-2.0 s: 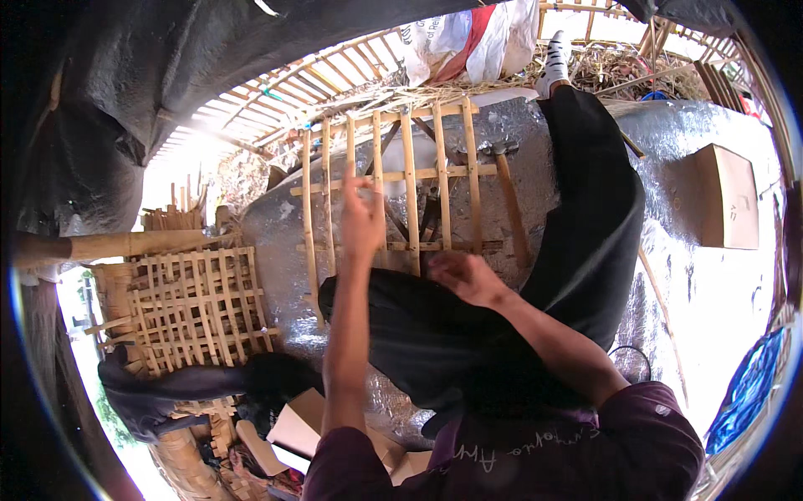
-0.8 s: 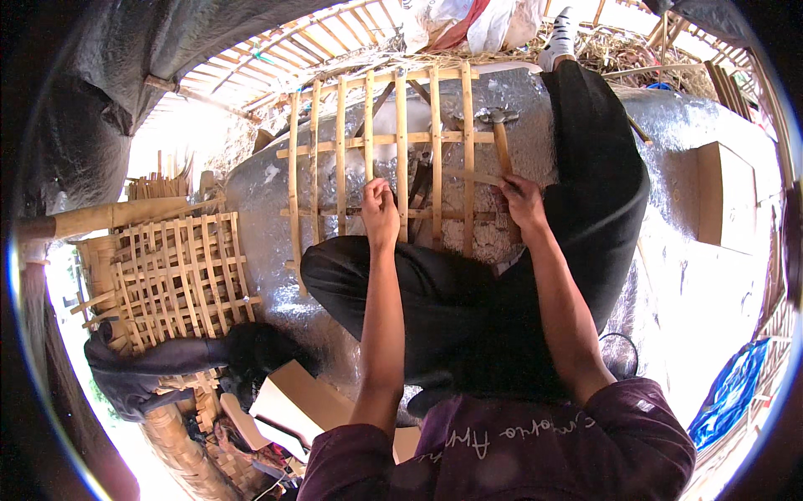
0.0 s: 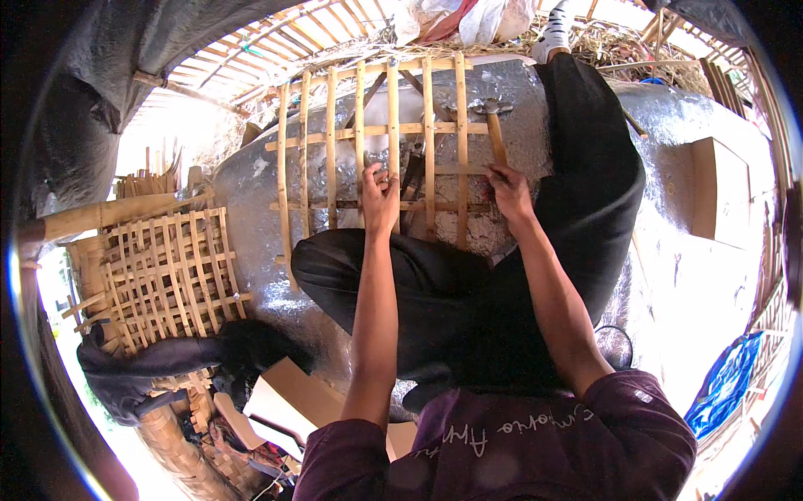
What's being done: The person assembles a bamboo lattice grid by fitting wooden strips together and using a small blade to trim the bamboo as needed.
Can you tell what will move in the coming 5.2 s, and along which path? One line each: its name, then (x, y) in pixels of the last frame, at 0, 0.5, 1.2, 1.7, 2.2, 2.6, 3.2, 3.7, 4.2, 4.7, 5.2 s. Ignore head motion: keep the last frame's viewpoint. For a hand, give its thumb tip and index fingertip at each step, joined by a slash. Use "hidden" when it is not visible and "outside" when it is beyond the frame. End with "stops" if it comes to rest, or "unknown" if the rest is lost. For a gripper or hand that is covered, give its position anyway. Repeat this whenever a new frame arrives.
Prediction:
seven-slat bamboo lattice grid: (361, 165) (361, 165) (361, 165) (361, 165) (360, 164) (352, 158) (342, 160) stops
short flat bamboo strip: (462, 169) (465, 171) (464, 165) (464, 155) (460, 162) (458, 171) (459, 175) (494, 143) (451, 167) (435, 176) (427, 168)
left hand: (395, 175)/(380, 166) (399, 177)/(383, 166) (396, 178)/(380, 166) (397, 177)/(381, 166) (402, 178)/(383, 164) (391, 172)/(381, 165) (390, 178)/(379, 165) (391, 179)/(376, 165) (380, 176)/(376, 165) (373, 177)/(373, 167) (387, 169)/(381, 164)
right hand: (486, 172)/(483, 169) (483, 182)/(481, 173) (473, 178)/(481, 180) (477, 167)/(484, 164) (477, 174)/(473, 164) (466, 172)/(469, 171) (468, 174)/(475, 180) (526, 150)/(520, 157) (483, 166)/(476, 173) (460, 177)/(449, 177) (460, 166)/(449, 168)

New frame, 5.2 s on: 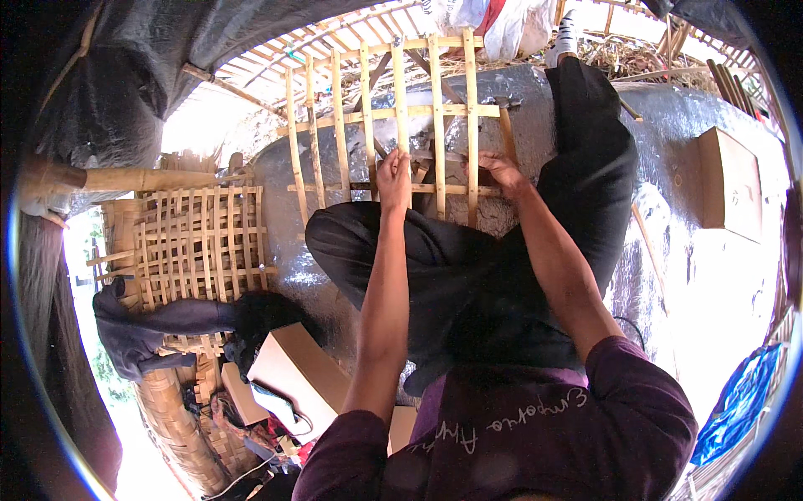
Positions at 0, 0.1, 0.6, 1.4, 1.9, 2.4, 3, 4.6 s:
seven-slat bamboo lattice grid: (371, 147) (375, 146) (374, 149) (372, 148) (372, 149) (377, 150) (376, 152) (388, 154)
short flat bamboo strip: (444, 157) (445, 156) (441, 155) hidden hidden (431, 168) (427, 162) (436, 163)
left hand: (408, 153)/(404, 151) (417, 151)/(409, 151) (415, 154)/(403, 153) (414, 154)/(402, 152) (413, 156)/(409, 156) (401, 154)/(405, 160) (405, 158)/(400, 156) (404, 169)/(395, 160)
right hand: (473, 156)/(465, 158) (472, 159)/(464, 160) (474, 155)/(464, 163) (477, 147)/(459, 155) (480, 138)/(459, 149) (455, 168)/(451, 168) (454, 155)/(446, 162) (455, 159)/(458, 163)

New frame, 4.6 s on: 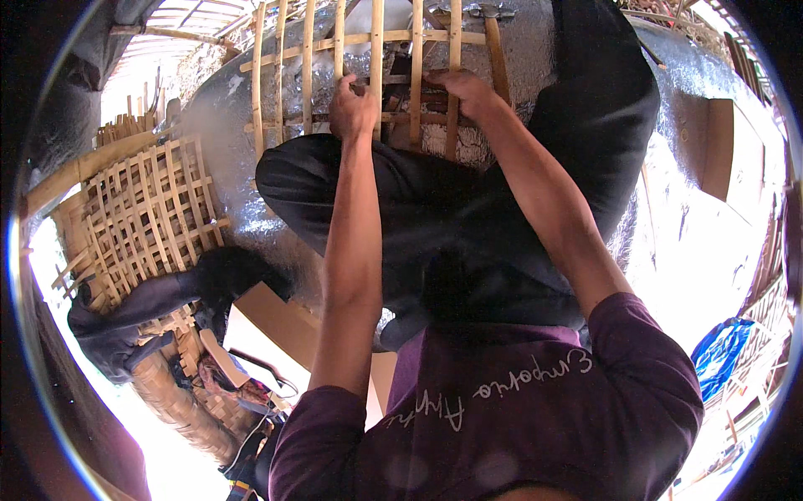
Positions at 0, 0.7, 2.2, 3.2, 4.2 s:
left hand: (361, 88)/(350, 78) (363, 90)/(357, 79) (388, 109)/(359, 85) (390, 107)/(361, 82) (470, 156)/(467, 126)
right hand: (425, 74)/(428, 77) (438, 72)/(438, 72) (407, 112)/(406, 79) (408, 113)/(403, 77) (611, 56)/(624, 44)

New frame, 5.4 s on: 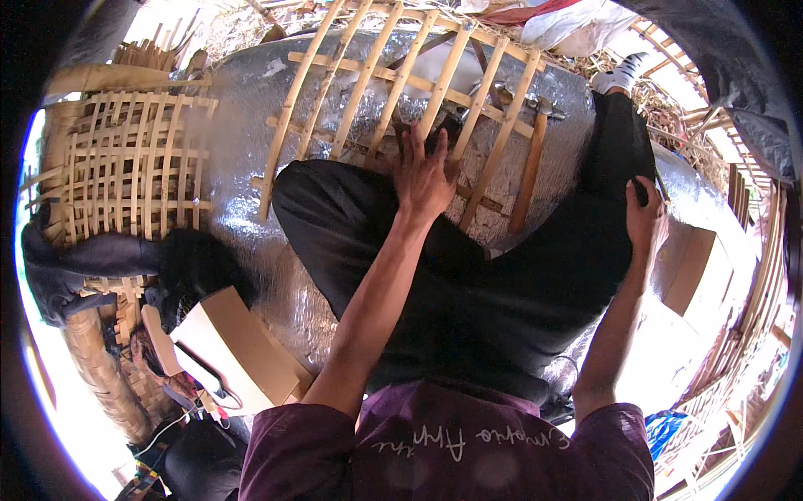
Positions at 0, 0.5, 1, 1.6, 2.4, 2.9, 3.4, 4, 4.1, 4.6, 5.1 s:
left hand: (459, 165)/(444, 132) (451, 176)/(442, 137) (451, 174)/(441, 138) (452, 172)/(442, 136) (453, 174)/(447, 134) (537, 295)/(548, 263) (538, 321)/(562, 272) (539, 332)/(569, 271) (540, 330)/(569, 270) (545, 314)/(568, 269) unknown

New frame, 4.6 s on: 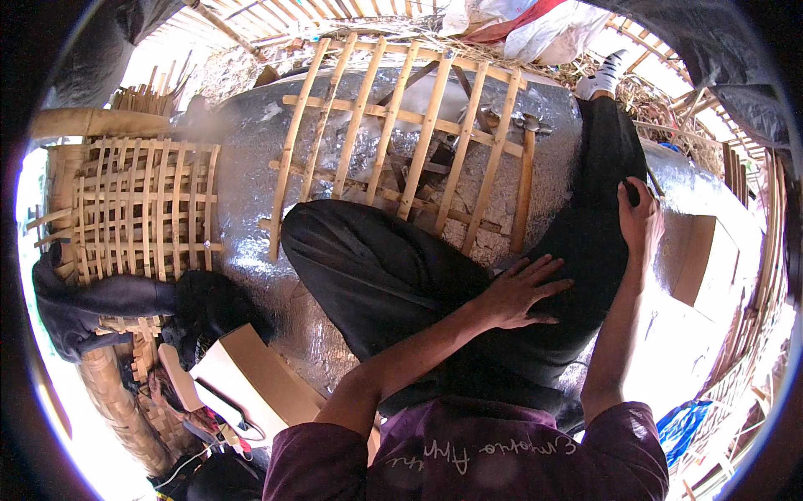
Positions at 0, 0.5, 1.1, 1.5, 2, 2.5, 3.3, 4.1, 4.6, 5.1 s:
seven-slat bamboo lattice grid: (381, 150) (381, 150) (381, 150) (383, 149) (380, 146) (382, 114) (393, 116) stops

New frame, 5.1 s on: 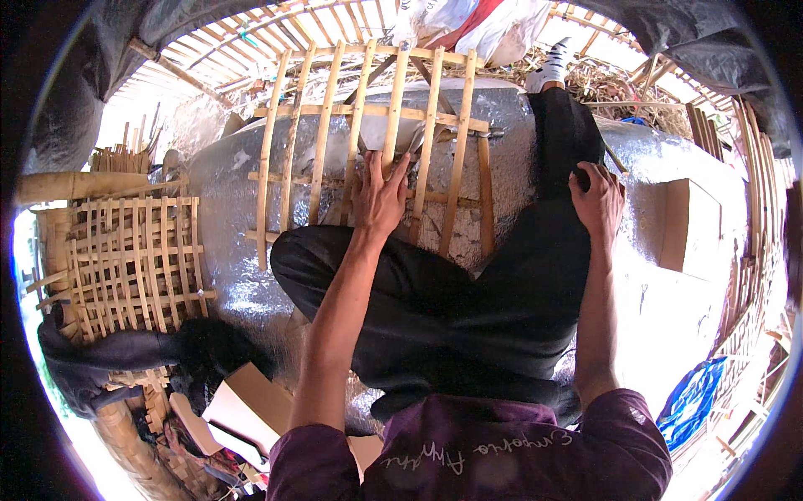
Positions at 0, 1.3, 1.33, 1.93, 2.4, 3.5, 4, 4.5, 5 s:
small nail: hidden hidden hidden hidden hidden hidden hidden (462, 224) (397, 151)
left hand: (403, 183)/(408, 156) (430, 236)/(431, 219) (430, 235)/(431, 219) (426, 228)/(427, 212) (421, 226)/(423, 213) (424, 219)/(427, 206) (444, 219)/(444, 205) (455, 227)/(458, 218) (400, 154)/(393, 148)
right hand: (576, 175)/(585, 164) (577, 174)/(586, 163) (577, 174)/(586, 163) (577, 175)/(586, 164) (576, 199)/(589, 181) (615, 261)/(615, 259) (625, 258)/(623, 246) (468, 230)/(458, 230) (488, 186)/(496, 180)

